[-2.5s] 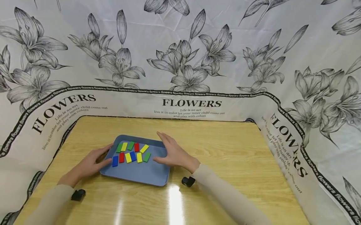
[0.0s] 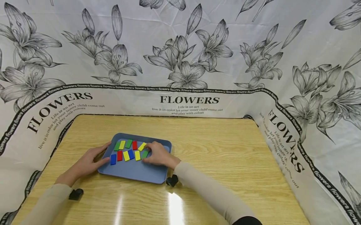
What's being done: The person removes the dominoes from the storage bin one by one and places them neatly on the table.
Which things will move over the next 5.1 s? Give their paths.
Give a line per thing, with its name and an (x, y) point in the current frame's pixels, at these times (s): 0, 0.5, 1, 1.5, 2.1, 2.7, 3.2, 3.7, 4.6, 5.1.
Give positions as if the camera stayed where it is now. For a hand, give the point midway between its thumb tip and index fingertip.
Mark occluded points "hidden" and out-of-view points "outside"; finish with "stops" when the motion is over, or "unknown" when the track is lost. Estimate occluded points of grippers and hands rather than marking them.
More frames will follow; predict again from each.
green domino: (144, 154) (144, 154) (144, 155) (142, 155) (142, 155) (142, 155) (142, 155) (143, 156) (148, 149) (161, 141)
right hand: (149, 154) (149, 152) (148, 155) (148, 154) (148, 155) (148, 155) (148, 155) (148, 156) (153, 149) (166, 141)

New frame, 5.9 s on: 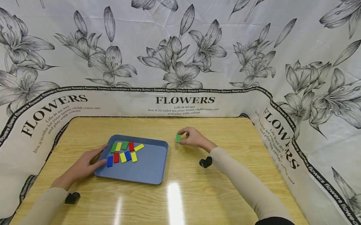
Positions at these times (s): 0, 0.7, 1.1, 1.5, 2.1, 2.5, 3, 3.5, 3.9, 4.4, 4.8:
right hand: (183, 138) (185, 139) (181, 141) (180, 141) (180, 142) (180, 142) (177, 137) (164, 132) (150, 136) (141, 144) (139, 149)

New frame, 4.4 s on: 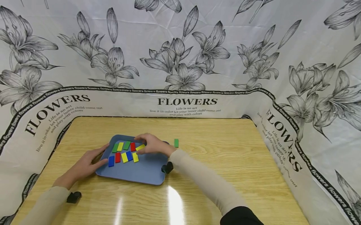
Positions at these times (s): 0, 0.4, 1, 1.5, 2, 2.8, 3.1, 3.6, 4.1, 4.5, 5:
yellow domino: (135, 157) (135, 157) (135, 157) (135, 157) (135, 157) (135, 149) (139, 142) (153, 132) (175, 133) (181, 138) (181, 143)
right hand: (142, 145) (141, 150) (140, 155) (140, 157) (140, 157) (140, 150) (144, 141) (158, 132) (180, 133) (185, 138) (187, 143)

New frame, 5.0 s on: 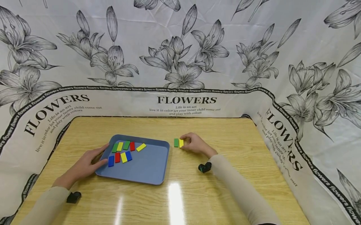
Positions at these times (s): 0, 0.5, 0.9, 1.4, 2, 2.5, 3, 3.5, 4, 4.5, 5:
right hand: (186, 143) (186, 143) (186, 142) (186, 142) (184, 139) (171, 130) (151, 133) (138, 144) (134, 152) (133, 155) (135, 156)

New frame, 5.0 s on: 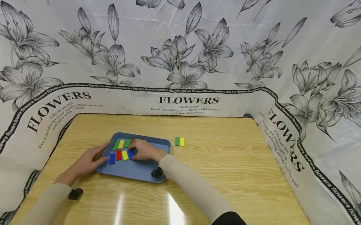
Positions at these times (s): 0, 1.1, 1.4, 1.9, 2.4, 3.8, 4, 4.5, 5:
blue domino: (131, 154) (169, 141) (183, 141) (188, 141) (188, 142) (187, 141) (186, 141) (186, 140) hidden
right hand: (136, 154) (174, 142) (187, 141) (192, 141) (192, 142) (191, 141) (191, 141) (191, 138) (173, 132)

